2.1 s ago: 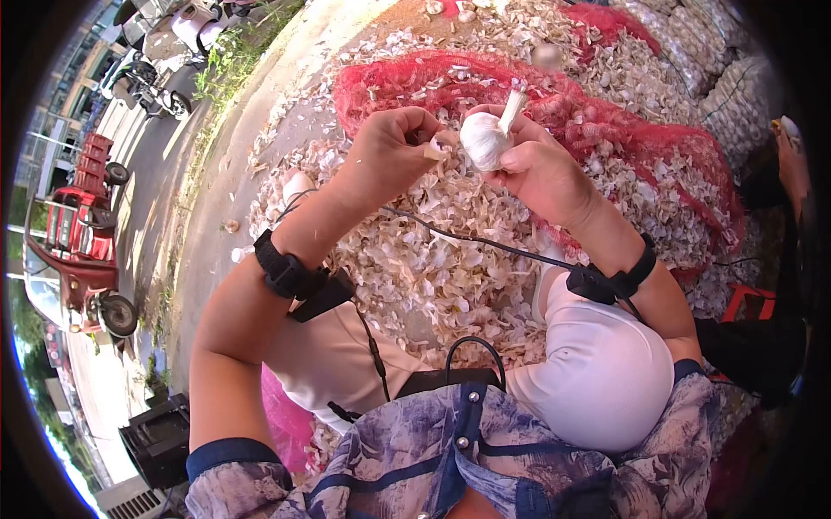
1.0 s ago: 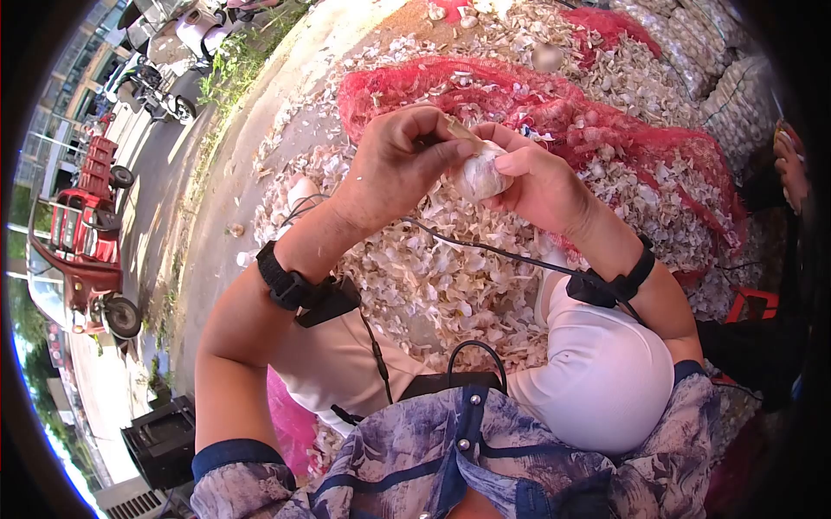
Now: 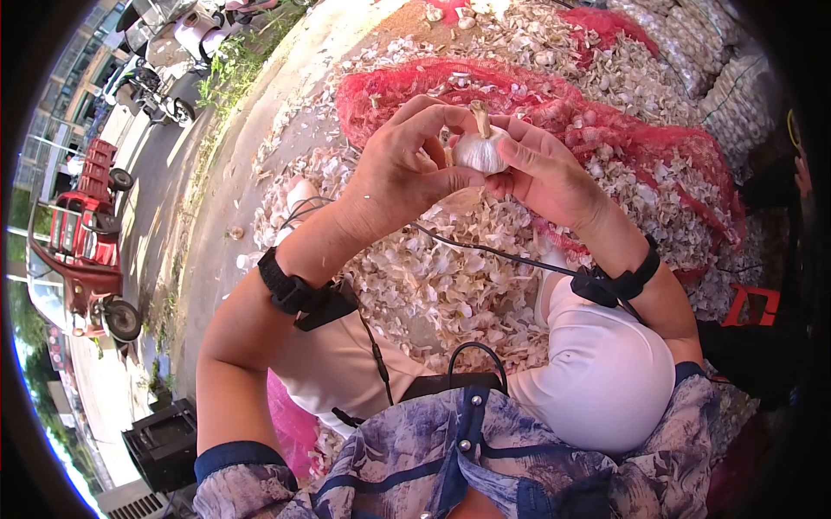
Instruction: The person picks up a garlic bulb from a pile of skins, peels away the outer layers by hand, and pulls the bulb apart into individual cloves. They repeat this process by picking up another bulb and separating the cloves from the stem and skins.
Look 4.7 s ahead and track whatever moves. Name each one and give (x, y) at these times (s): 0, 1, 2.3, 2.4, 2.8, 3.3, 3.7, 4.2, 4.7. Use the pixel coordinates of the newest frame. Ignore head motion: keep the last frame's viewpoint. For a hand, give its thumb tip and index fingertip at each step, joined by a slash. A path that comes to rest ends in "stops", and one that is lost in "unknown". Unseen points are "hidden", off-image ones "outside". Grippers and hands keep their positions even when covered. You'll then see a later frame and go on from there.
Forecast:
white garlic bulb with long stem: (482, 151) (490, 144) (483, 143) (484, 143) (494, 133) (484, 152) (489, 145) (489, 152) (485, 144)
left hand: (480, 181)/(474, 130) (471, 179)/(457, 169) (465, 160)/(450, 139) (464, 160)/(450, 143) (491, 222)/(484, 206) (478, 171)/(470, 149) (469, 165)/(460, 140) (463, 172)/(458, 156) (465, 154)/(454, 129)
right hand: (503, 141)/(472, 124) (519, 130)/(484, 120) (502, 129)/(469, 137) (503, 130)/(471, 138) (519, 110)/(481, 123) (508, 125)/(476, 130) (514, 119)/(474, 138) (511, 138)/(478, 138) (491, 149)/(478, 122)

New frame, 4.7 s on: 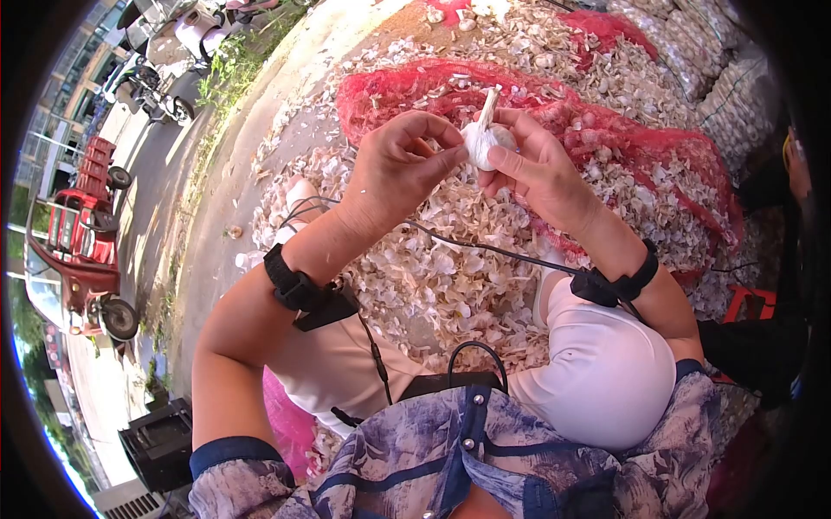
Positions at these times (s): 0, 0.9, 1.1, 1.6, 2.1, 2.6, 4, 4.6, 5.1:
white garlic bulb with long stem: (487, 144) (466, 151) (466, 153) (457, 153) (464, 150) (463, 161) (450, 140) (464, 163) (460, 151)
left hand: (467, 153)/(456, 128) (493, 173)/(479, 133) (488, 172)/(473, 137) (479, 172)/(447, 138) (486, 169)/(458, 129) (478, 164)/(471, 137) (432, 108)/(478, 147) (450, 130)/(472, 170) (464, 154)/(470, 151)
right hand: (493, 149)/(479, 122) (495, 139)/(491, 144) (501, 132)/(491, 139) (480, 151)/(482, 142) (489, 143)/(492, 141) (498, 137)/(486, 143) (553, 109)/(522, 104) (480, 144)/(475, 131) (506, 115)/(497, 109)

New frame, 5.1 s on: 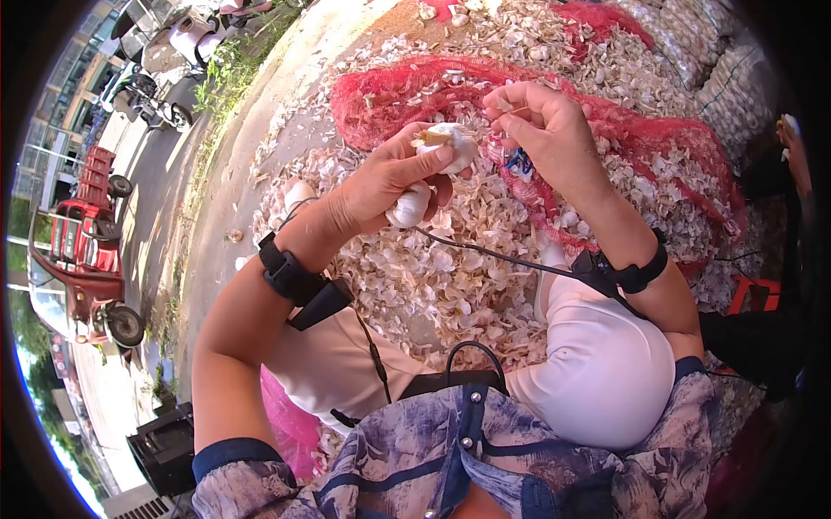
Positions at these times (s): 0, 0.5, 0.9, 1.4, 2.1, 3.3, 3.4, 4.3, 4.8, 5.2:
white garlic bulb with long stem: (448, 148) (455, 161) (451, 153) (451, 152) (454, 167) (454, 152) (453, 154) (449, 138) (454, 154) (456, 153)
left hand: (452, 151)/(459, 147) (461, 174)/(467, 140) (458, 170)/(462, 141) (457, 165)/(455, 147) (451, 170)/(453, 162) (446, 162)/(455, 144) (446, 164)/(457, 141) (454, 160)/(449, 129) (450, 169)/(454, 141) (449, 160)/(461, 147)
right hand: (493, 110)/(485, 104) (483, 152)/(478, 143) (481, 148)/(474, 139) (482, 152)/(474, 139) (485, 157)/(478, 154) (502, 110)/(485, 118) (512, 104)/(495, 106) (485, 141)/(476, 133) (490, 155)/(485, 148) (489, 130)/(486, 128)

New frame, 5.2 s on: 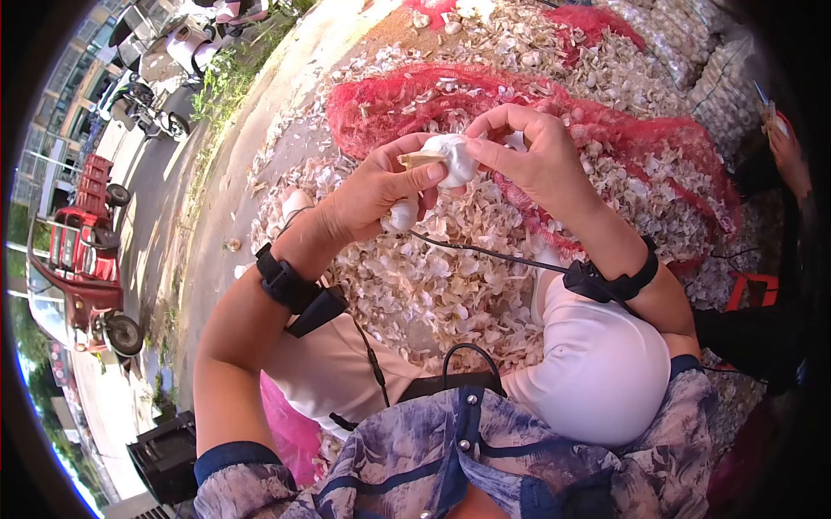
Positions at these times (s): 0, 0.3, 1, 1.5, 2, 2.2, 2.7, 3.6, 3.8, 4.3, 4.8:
white garlic bulb with long stem: (448, 160) (447, 161) (448, 164) (443, 152) (442, 145) (445, 150) (440, 145) (446, 148) (450, 146) (447, 147) (441, 137)
small white garlic bulb: (400, 214) (395, 217) (396, 217) (401, 210) (406, 207) (407, 211) (398, 209) (408, 209) (410, 209) (409, 208) (411, 201)
left hand: (441, 166)/(453, 153) (444, 173)/(454, 152) (438, 174)/(451, 156) (442, 173)/(444, 141) (442, 172)/(439, 131) (443, 177)/(442, 128) (437, 163)/(441, 136) (448, 166)/(444, 140) (449, 166)/(445, 140) (449, 172)/(444, 141) (446, 159)/(435, 128)
right hand: (479, 136)/(476, 135) (481, 137)/(478, 129) (482, 159)/(475, 148) (476, 152)/(463, 151) (477, 147)/(464, 141) (481, 144)/(470, 140) (481, 145)/(474, 135) (479, 150)/(470, 145) (484, 148)/(471, 143) (479, 150)/(470, 144) (480, 142)/(474, 144)

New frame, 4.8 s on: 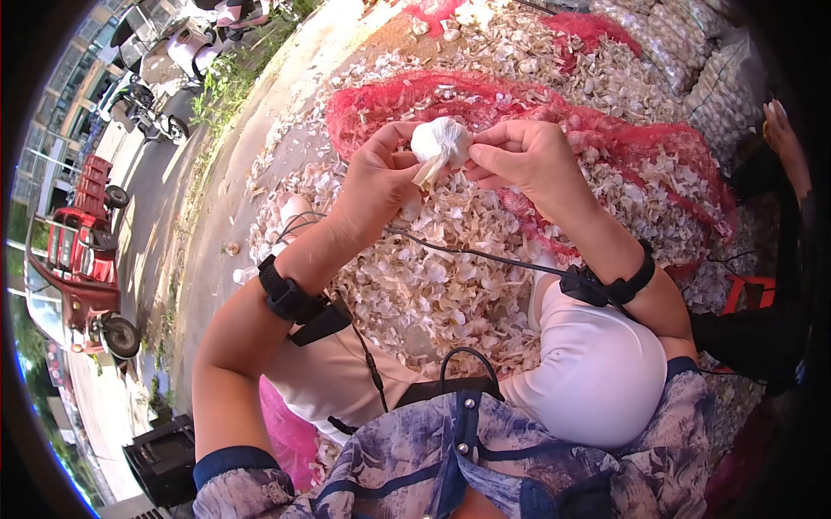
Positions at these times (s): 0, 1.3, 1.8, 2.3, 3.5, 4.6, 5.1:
white garlic bulb with long stem: (440, 144) (449, 165) (465, 167) (470, 178) (473, 168) (484, 162) (475, 176)
left hand: (444, 165)/(434, 135) (455, 173)/(438, 166) (454, 187)/(448, 154) (456, 208)/(451, 191) (451, 191)/(453, 178) (453, 211)/(448, 197) (459, 204)/(468, 172)
right hand: (478, 149)/(472, 150) (453, 196)/(442, 148) (487, 150)/(464, 161) (484, 151)/(460, 176) (485, 138)/(461, 159) (485, 126)/(466, 156) (484, 131)/(453, 170)

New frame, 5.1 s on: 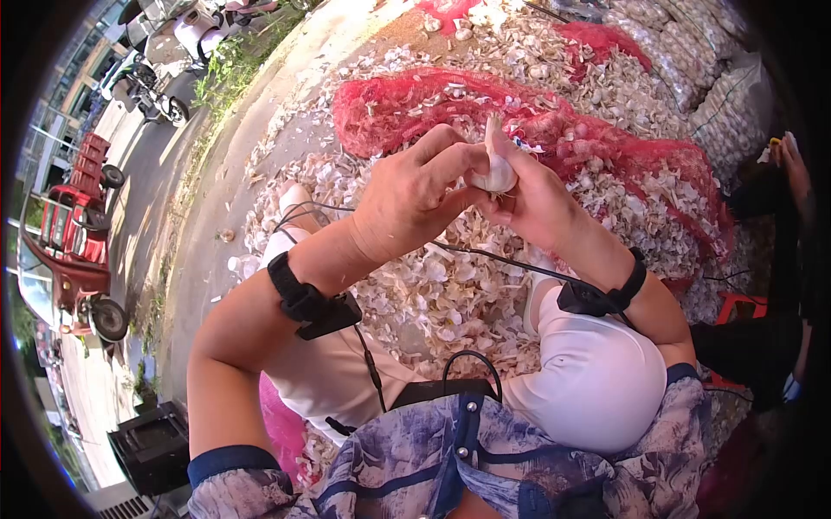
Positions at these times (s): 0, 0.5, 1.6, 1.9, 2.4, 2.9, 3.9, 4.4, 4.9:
white garlic bulb with long stem: (493, 170) (510, 153) (496, 166) (514, 154) (502, 167) (457, 179) (356, 146) (369, 153) (367, 152)
small white garlic bulb: hidden hidden hidden hidden hidden (419, 217) (341, 180) (350, 187) (349, 189)
left hand: (475, 197)/(488, 165) (476, 222)/(474, 211) (466, 194)/(467, 183) (476, 235)/(468, 222) (488, 207)/(477, 189) (470, 160)/(469, 166) (356, 133)/(366, 145) (371, 141)/(378, 152) (370, 139)/(376, 149)
right hand: (505, 125)/(471, 162) (518, 121)/(487, 135) (511, 125)/(472, 145) (524, 120)/(489, 130) (511, 133)/(480, 148) (464, 129)/(433, 143) (435, 317)/(439, 318) (445, 322)/(440, 292) (458, 313)/(454, 284)

